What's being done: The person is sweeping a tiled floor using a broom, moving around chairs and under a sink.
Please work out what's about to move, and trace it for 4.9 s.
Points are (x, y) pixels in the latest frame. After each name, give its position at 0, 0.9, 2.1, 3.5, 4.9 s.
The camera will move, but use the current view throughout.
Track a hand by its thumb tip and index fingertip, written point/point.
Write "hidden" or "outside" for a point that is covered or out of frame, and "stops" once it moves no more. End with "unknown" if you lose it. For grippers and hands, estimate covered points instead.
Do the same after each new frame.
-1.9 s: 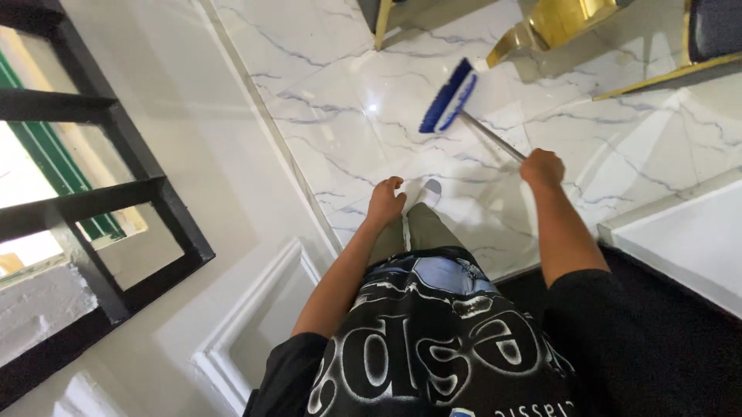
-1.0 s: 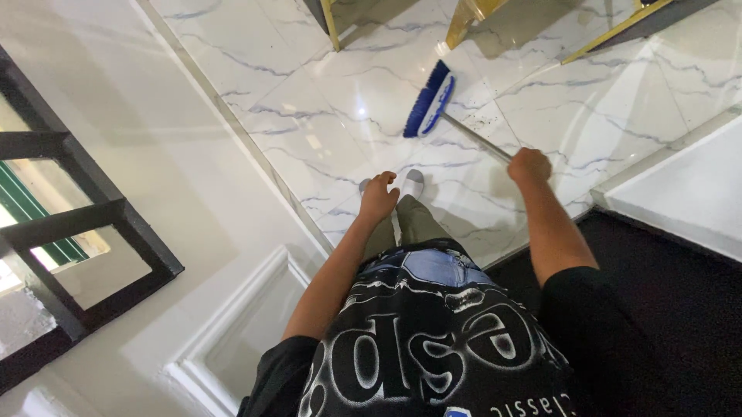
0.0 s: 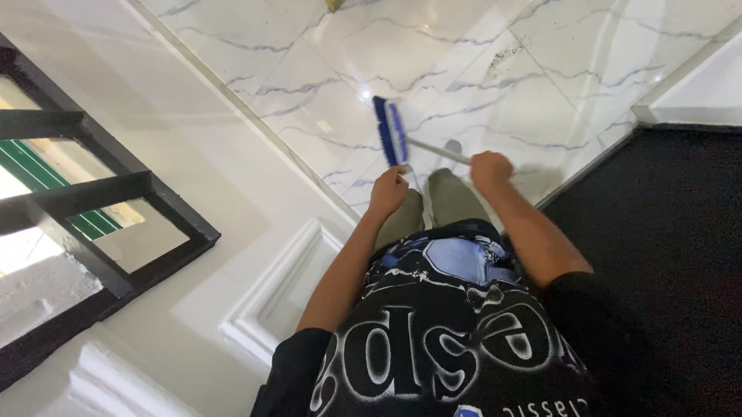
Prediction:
blue broom with metal handle: (425, 147) (500, 108) (531, 130) (509, 186) (500, 208)
left hand: (404, 179)/(403, 168) (468, 166)/(466, 156) (514, 147)/(515, 138) (490, 176)/(500, 170) (454, 243)/(490, 237)
right hand: (479, 165)/(479, 166) (575, 136)/(574, 137) (598, 144)/(592, 146) (486, 229)/(481, 229) (480, 231)/(477, 236)

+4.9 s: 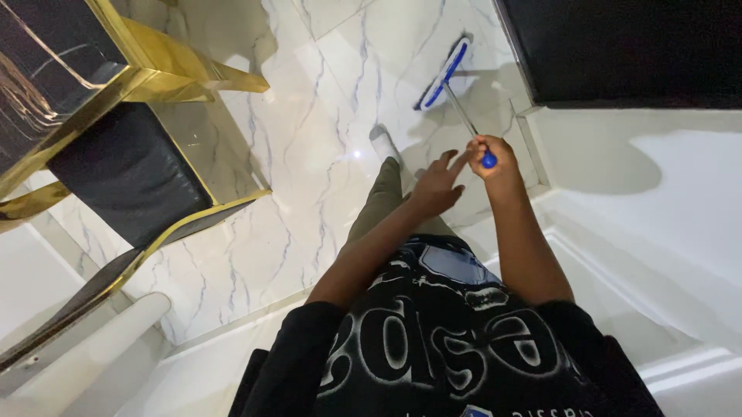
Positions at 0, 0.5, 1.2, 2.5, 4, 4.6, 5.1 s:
blue broom with metal handle: (459, 109) (443, 110) (503, 38) outside outside outside outside
left hand: (461, 190)/(467, 153) (429, 139)/(447, 100) (476, 77)/(491, 27) outside outside outside outside
right hand: (478, 136)/(481, 142) (451, 112)/(454, 114) (492, 54)/(493, 54) outside outside outside outside

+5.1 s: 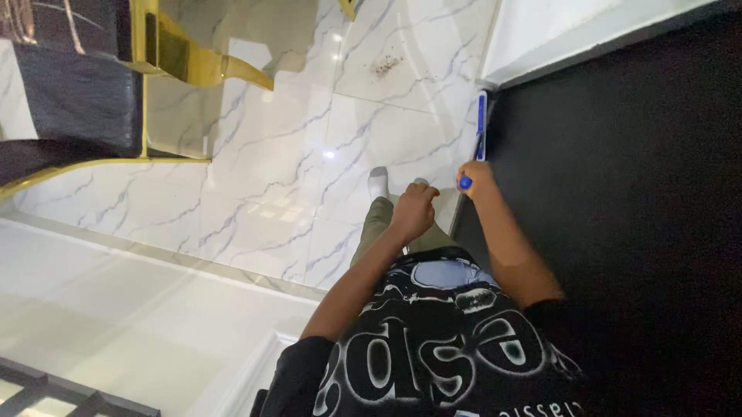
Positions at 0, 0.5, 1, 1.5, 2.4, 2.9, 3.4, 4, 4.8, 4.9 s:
blue broom with metal handle: (478, 145) (457, 146) (443, 131) (380, 197) (335, 169) (341, 122) (322, 100) (324, 77) (366, 90) (387, 74)
left hand: (427, 204)/(436, 193) (427, 203)/(434, 193) (420, 211)/(425, 200) (396, 214)/(392, 200) (344, 210)/(342, 196) (313, 207)/(311, 194) (320, 174)/(316, 162) (344, 152)/(339, 140) (380, 113)/(376, 100) (381, 113)/(378, 100)
right hand: (462, 168)/(465, 169) (454, 173)/(458, 177) (458, 162)/(465, 164) (414, 200)/(415, 202) (367, 188)/(364, 179) (368, 119)/(373, 121) (364, 101)/(370, 100) (361, 69)/(364, 74) (408, 77)/(413, 76) (425, 65)/(427, 63)

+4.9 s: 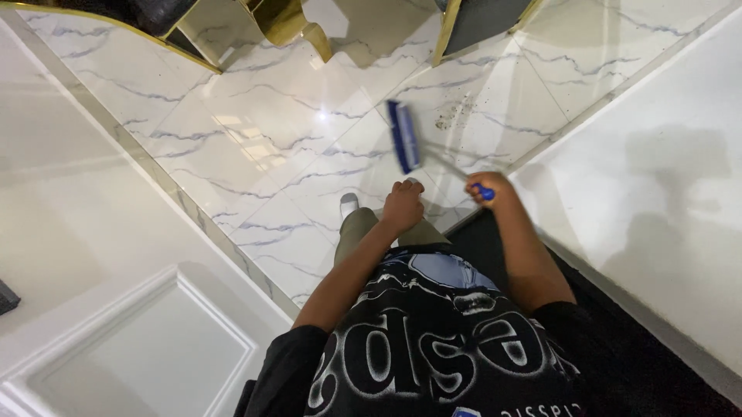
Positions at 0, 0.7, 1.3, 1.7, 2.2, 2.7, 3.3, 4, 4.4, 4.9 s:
blue broom with metal handle: (437, 159) (480, 164) (514, 153) (470, 185) (502, 137) (360, 183) (208, 232) (212, 224) (110, 152) (129, 149)
left hand: (415, 203)/(421, 191) (428, 207)/(435, 193) (429, 210)/(435, 198) (434, 209)/(442, 198) (408, 220)/(412, 208) (333, 238)/(334, 224) (252, 266)/(243, 254) (194, 231)/(196, 225) (159, 194)/(155, 188) (130, 180)/(127, 173)
right hand: (468, 178)/(471, 178) (509, 207)/(507, 193) (509, 208)/(512, 200) (509, 220)/(507, 209) (490, 193)/(495, 192) (385, 207)/(387, 203) (251, 244)/(248, 242) (232, 209)/(234, 213) (144, 154)/(141, 153) (145, 131)/(142, 131)

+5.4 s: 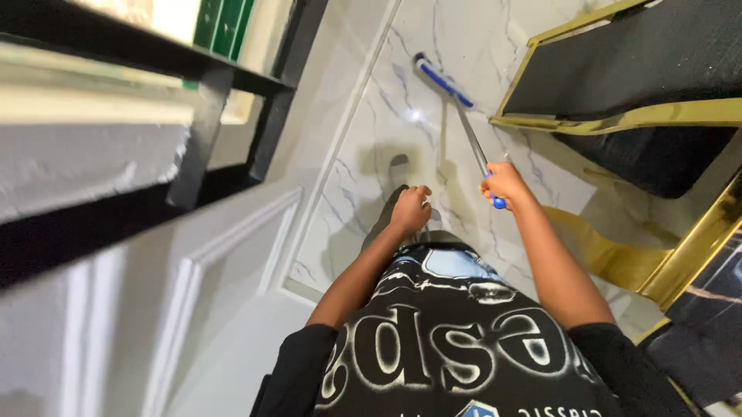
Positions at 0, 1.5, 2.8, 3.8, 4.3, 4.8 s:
blue broom with metal handle: (468, 127) (423, 74) outside outside (504, 19) outside
left hand: (425, 207)/(428, 195) (414, 124)/(413, 107) (443, 89)/(440, 73) (475, 67)/(481, 66) (460, 23)/(464, 21) (460, 12)/(465, 10)
right hand: (482, 187)/(485, 183) (442, 86)/(443, 87) (490, 44)/(492, 45) (550, 76)/(554, 69) (507, 40)/(510, 45) (512, 55)/(509, 59)

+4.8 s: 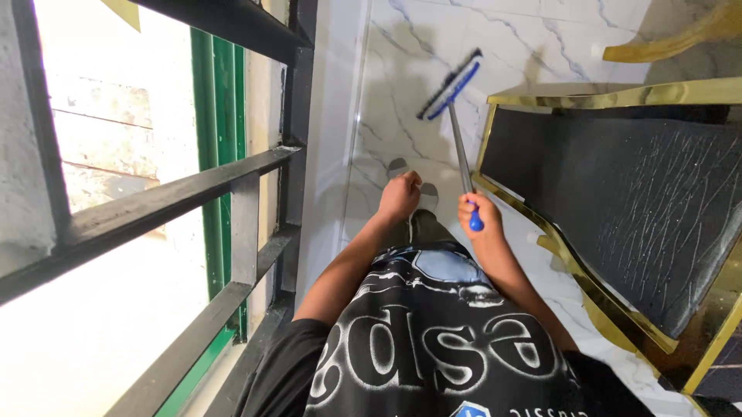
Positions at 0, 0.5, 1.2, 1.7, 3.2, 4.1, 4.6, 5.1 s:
blue broom with metal handle: (458, 137) (455, 105) (400, 137) (453, 51) (534, 7) (485, 111) (582, 83) (688, 32)
black chair with gold frame: (609, 203) (609, 203) (609, 203) (609, 203) (609, 203) (609, 203) (609, 203) (658, 195)
left hand: (413, 187)/(417, 182) (408, 178)/(411, 172) (398, 160)/(397, 151) (424, 127)/(423, 118) (451, 107)/(449, 97) (487, 169)/(494, 163) (568, 114)/(587, 111) (687, 45)/(695, 33)
right hand: (469, 194)/(467, 197) (472, 139)/(473, 143) (427, 146)/(434, 146) (472, 89)/(480, 84) (522, 66)/(526, 66) (495, 212)/(479, 205) (555, 246)/(550, 247) (545, 246)/(538, 238)

